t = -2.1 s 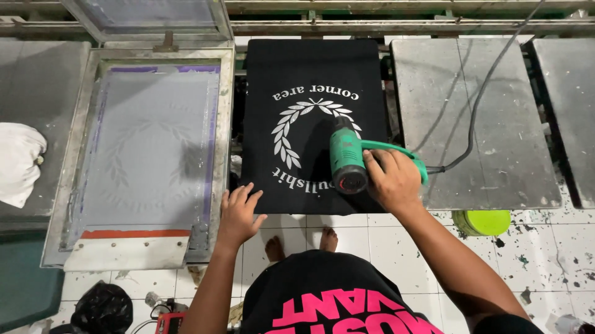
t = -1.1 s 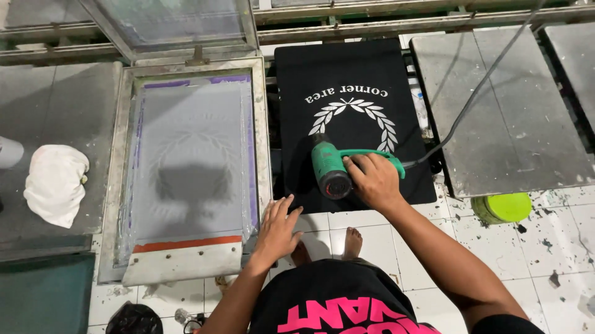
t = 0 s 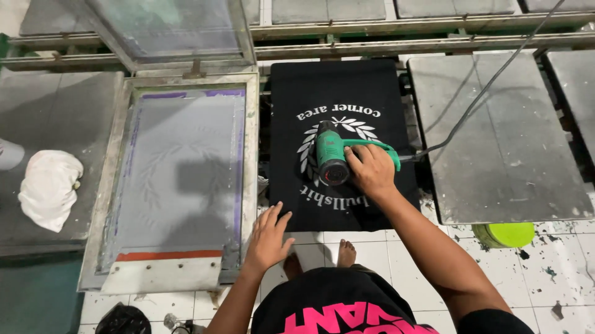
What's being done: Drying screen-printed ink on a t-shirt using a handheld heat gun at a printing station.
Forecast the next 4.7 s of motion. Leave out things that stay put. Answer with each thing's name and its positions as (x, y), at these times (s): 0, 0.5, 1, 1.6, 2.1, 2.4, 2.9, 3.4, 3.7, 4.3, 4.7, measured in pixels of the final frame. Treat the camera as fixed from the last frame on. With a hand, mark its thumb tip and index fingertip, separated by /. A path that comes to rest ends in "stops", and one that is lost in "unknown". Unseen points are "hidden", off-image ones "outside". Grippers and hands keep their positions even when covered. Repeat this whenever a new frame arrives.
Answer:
green heat gun: (331, 154) (383, 148) (374, 147) (315, 161) (347, 160) (377, 169) (341, 178) (304, 192) (338, 184) (379, 199) (324, 201)
left hand: (292, 239)/(289, 215) (303, 232)/(297, 207) (304, 233)/(295, 208) (299, 243)/(292, 220) (292, 241)/(288, 217) (290, 244)/(288, 221) (290, 256)/(293, 232) (283, 261)/(285, 236) (281, 259)/(282, 233) (284, 256)/(282, 228) (283, 263)/(279, 236)
right hand: (351, 154)/(346, 150) (404, 151)/(399, 147) (395, 149)/(391, 146) (331, 162)/(329, 156) (365, 160)/(362, 158) (398, 173)/(393, 170) (360, 179)/(357, 177) (325, 191)/(320, 188) (360, 187)/(355, 183) (399, 202)/(395, 202) (343, 201)/(341, 200)

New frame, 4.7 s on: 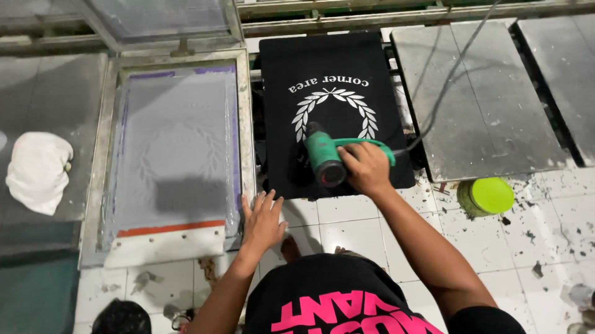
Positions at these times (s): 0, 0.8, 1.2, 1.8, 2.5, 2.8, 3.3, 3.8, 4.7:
green heat gun: (324, 155) (387, 171) (389, 181) (351, 193) (394, 184) (355, 191) (324, 198) (379, 206) (356, 213)
left hand: (286, 225)/(280, 200) (312, 205)/(297, 185) (316, 205)/(300, 186) (315, 229)/(303, 204) (296, 221)/(288, 194) (294, 224)/(288, 196) (283, 230)/(279, 201) (288, 228)/(282, 206) (291, 225)/(279, 199)
right hand: (342, 153)/(339, 152) (405, 169)/(403, 171) (407, 178)/(405, 180) (366, 187)/(367, 189) (417, 187)/(412, 186) (374, 192)/(372, 193) (341, 196)/(340, 198) (398, 208)/(396, 208) (375, 211)/(372, 207)

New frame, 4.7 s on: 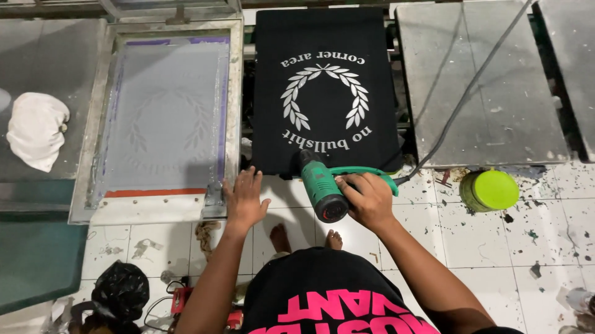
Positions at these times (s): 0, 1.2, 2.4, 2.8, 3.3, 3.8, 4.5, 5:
green heat gun: (322, 187) (397, 169) (307, 179) (287, 164) (358, 150) (277, 144) (339, 132) (310, 107)
left hand: (269, 200)/(259, 173) (286, 202)/(275, 172) (269, 204)/(260, 176) (265, 204)/(261, 176) (263, 191)/(263, 164) (254, 194)/(254, 166) (252, 191)/(255, 165) (268, 177)/(267, 153)
right hand: (340, 187)/(339, 183) (421, 170)/(415, 170) (328, 179)/(323, 175) (306, 161)/(301, 159) (383, 155)/(375, 154) (297, 140)/(294, 142) (358, 133)/(356, 134) (330, 109)/(326, 107)

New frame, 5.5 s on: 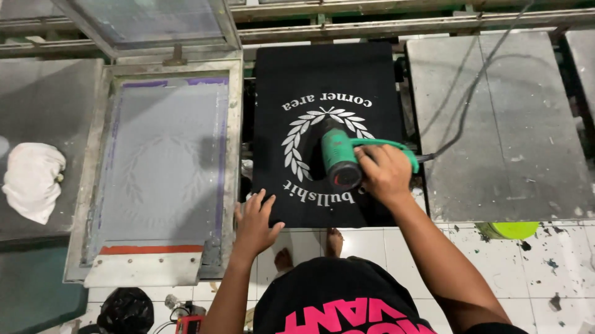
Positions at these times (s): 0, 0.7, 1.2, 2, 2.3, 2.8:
green heat gun: (339, 155) (336, 137) (295, 150) (366, 144) (328, 143) (274, 166)
left hand: (283, 224)/(273, 198) (285, 221)/(272, 197) (286, 231)/(274, 205) (280, 230)/(272, 204) (271, 238)/(265, 211) (270, 241)/(264, 212)
right hand: (361, 158)/(356, 153) (356, 134)/(352, 134) (317, 149)/(310, 143) (392, 150)/(382, 144) (352, 142)/(345, 142) (293, 160)/(290, 161)

